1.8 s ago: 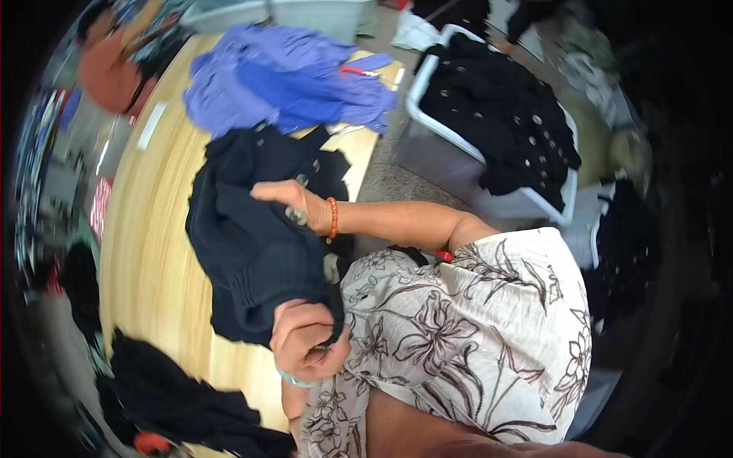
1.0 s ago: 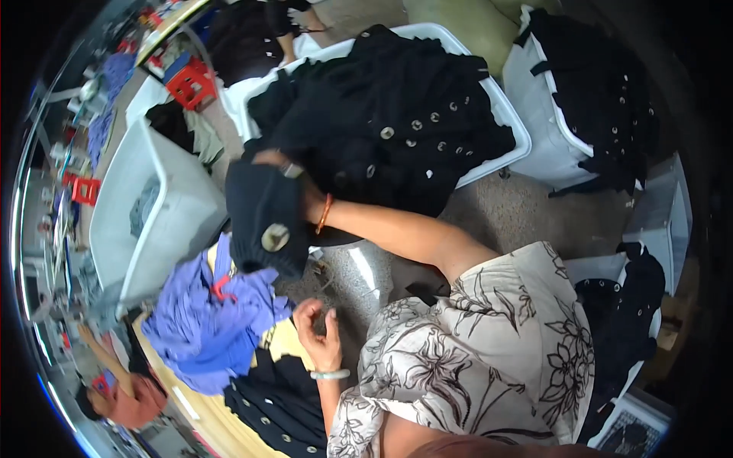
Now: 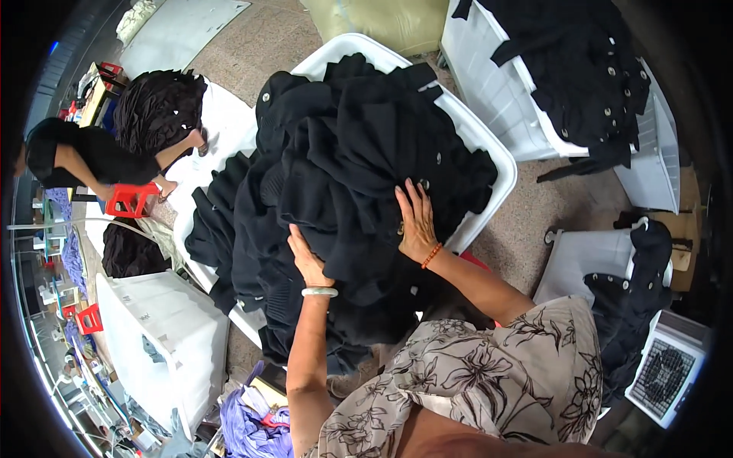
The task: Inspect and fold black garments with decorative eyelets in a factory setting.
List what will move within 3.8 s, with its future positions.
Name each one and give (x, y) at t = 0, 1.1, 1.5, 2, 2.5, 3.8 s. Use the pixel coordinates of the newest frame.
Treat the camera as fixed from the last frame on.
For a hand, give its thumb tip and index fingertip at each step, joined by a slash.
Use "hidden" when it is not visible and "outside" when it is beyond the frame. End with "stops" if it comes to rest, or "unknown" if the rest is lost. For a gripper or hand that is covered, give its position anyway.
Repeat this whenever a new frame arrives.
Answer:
black buttoned cardigan: (357, 200) (375, 149) (397, 149) (394, 127) (377, 143) (379, 139)
pile of black garments: (326, 206) (325, 188) (324, 201) (356, 177) (341, 177) (347, 179)
left hand: (339, 242)/(289, 221) (333, 119)/(334, 100) (345, 228)/(292, 204) (455, 206)/(436, 191) (484, 201)/(474, 186) (419, 219)/(409, 207)
right hand: (405, 223)/(399, 186) (355, 103)/(356, 102) (360, 91)/(355, 68) (425, 153)/(417, 119) (448, 146)/(451, 154) (410, 89)/(425, 74)

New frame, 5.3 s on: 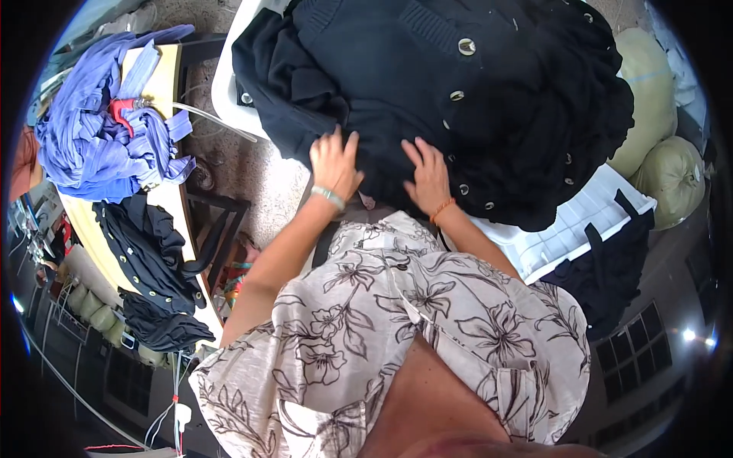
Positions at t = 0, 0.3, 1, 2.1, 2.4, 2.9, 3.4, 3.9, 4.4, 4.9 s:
black buttoned cardigan: (143, 252) (143, 252) (143, 252) (143, 252) (143, 252) (143, 252) (143, 252) (143, 252) (143, 252) (158, 262)
pile of black garments: (435, 97) (426, 96) (464, 52) (423, 41) (432, 43) (428, 16) (398, 4) (371, 18) outside outside
white plastic bin: (412, 97) (412, 97) (412, 97) (412, 97) (364, 40) (330, 62) (319, 75) stops
left hand: (359, 170)/(356, 130) (350, 120)/(343, 112) (386, 52)/(375, 20) (375, 47)/(366, 41) (390, 42)/(380, 32) (346, 151)/(339, 137) (321, 196)/(312, 187) (313, 236)/(303, 231) (209, 278)/(205, 279) (175, 270)/(164, 275)
right hand: (407, 182)/(405, 143) (376, 138)/(372, 119) (460, 65)/(456, 53) outside outside outside outside (242, 73)/(267, 59) (187, 169)/(189, 163) (157, 276)/(152, 281)

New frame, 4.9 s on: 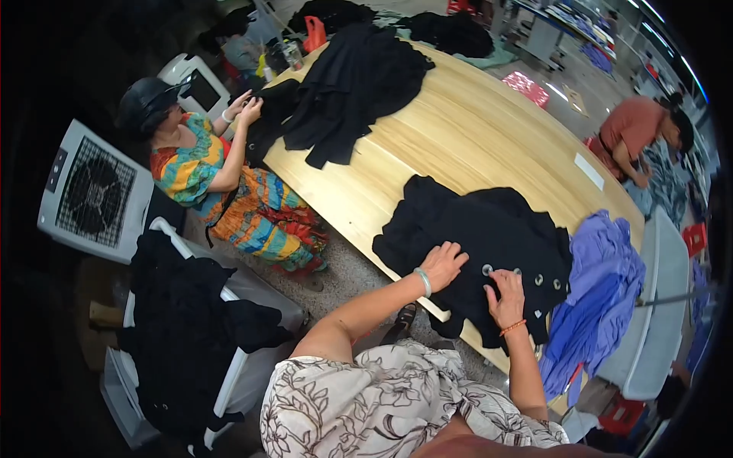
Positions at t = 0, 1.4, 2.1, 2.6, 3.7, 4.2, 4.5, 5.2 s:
black buttoned cardigan: (475, 252) (490, 251) (476, 247) (496, 244) (490, 247) (495, 250) (495, 248) (487, 253)
left hand: (456, 272)/(465, 256) (460, 165)/(466, 158) (408, 248)/(414, 229) (409, 225)/(410, 221) (440, 229)/(431, 230) (448, 226)/(448, 220) (450, 235)/(450, 234) (449, 239)/(454, 236)
right hand: (490, 287)/(493, 274) (591, 224)/(592, 206) (464, 261)/(466, 244) (479, 274)/(496, 268) (444, 235)/(448, 234) (448, 245)/(451, 237) (451, 246)/(458, 235) (466, 253)/(461, 239)

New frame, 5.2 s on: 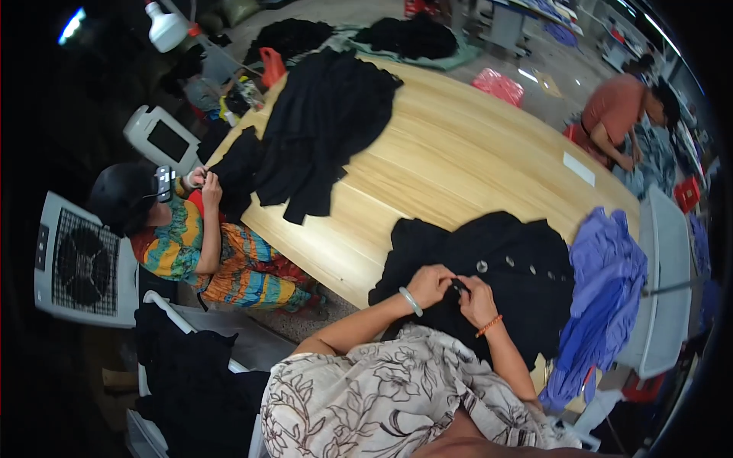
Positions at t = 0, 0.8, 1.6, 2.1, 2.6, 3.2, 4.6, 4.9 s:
black buttoned cardigan: (487, 281) (503, 280) (507, 291) (506, 292) (502, 283) (510, 288) (513, 294) (516, 290)
left hand: (447, 279)/(451, 275) (448, 257)/(458, 251) (463, 261)/(462, 261) (456, 268)/(462, 268) (450, 275)/(450, 269) (489, 274)/(490, 272) (478, 281)/(484, 283) (478, 283)/(479, 278)
right hand: (466, 291)/(459, 278) (474, 290)/(476, 290) (462, 280)/(471, 270) (462, 285)/(462, 279) (481, 297)/(481, 294) (489, 293)/(493, 288) (489, 302)/(485, 294) (498, 302)/(499, 302)

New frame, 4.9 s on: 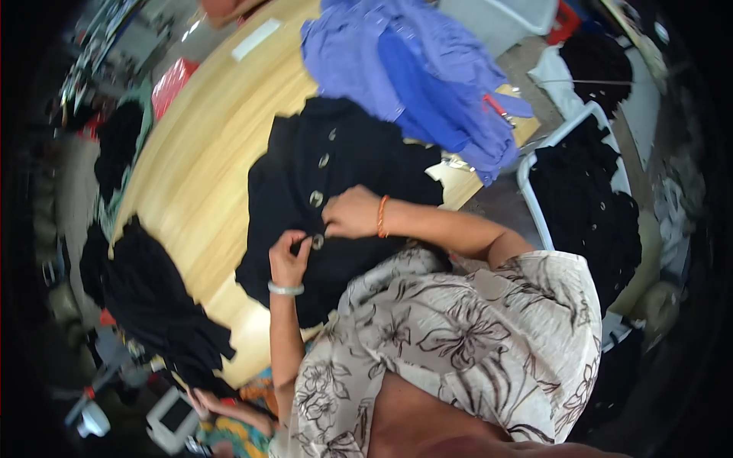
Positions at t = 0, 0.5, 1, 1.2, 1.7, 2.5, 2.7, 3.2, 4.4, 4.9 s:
black buttoned cardigan: (332, 195) (325, 198) (345, 187) (341, 184) (330, 195) (330, 192) (331, 188) (329, 192) (331, 193) (332, 187)
left hand: (308, 240)/(302, 238) (318, 203)/(314, 198) (310, 205)/(311, 206) (318, 214)/(317, 206) (321, 213)/(324, 206) (346, 173)/(340, 168) (344, 170)/(342, 168) (342, 184)/(344, 175) (365, 160)/(361, 152) (367, 156)/(368, 155)
right hand: (332, 230)/(337, 222) (340, 207)/(338, 204) (327, 211)/(327, 205) (332, 213)/(330, 208) (345, 206)/(338, 208) (362, 177)/(358, 172) (358, 178)/(348, 165) (362, 182)/(358, 177) (390, 168)/(388, 160) (381, 164)/(378, 154)

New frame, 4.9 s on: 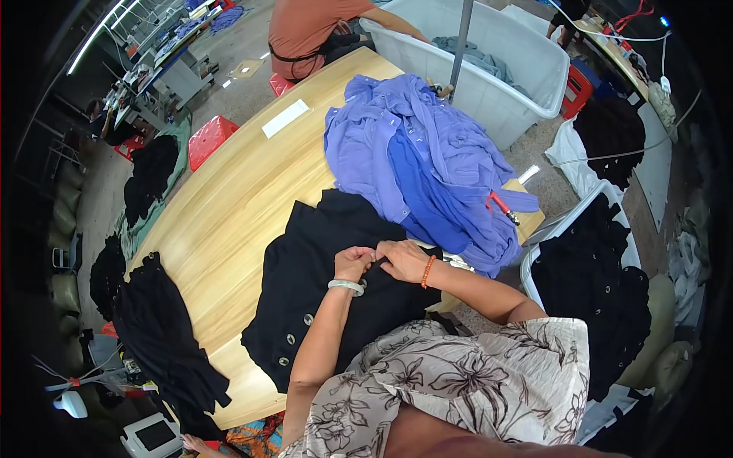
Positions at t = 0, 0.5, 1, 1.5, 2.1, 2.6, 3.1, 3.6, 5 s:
black buttoned cardigan: (338, 281) (325, 296) (324, 306) (321, 306) (339, 302) (374, 327) (625, 316) (627, 297) hidden
black buttoned cardigan: hidden hidden hidden hidden hidden hidden (400, 318) (400, 318) (251, 368)
left hand: (373, 254)/(374, 253) (380, 270)/(381, 263) (378, 274)/(377, 270) (293, 367)/(278, 357) (272, 351)/(259, 347) (317, 400)/(309, 392) (452, 363)/(459, 354) (441, 341)/(442, 336) (236, 347)/(234, 340)
right hand: (383, 265)/(381, 255) (398, 267)/(387, 261) (399, 272)/(393, 270) (410, 251)/(409, 240) (309, 359)/(283, 338) (327, 363)/(320, 324) (652, 317)/(665, 296) (657, 234)/(666, 217) (325, 303)/(291, 284)

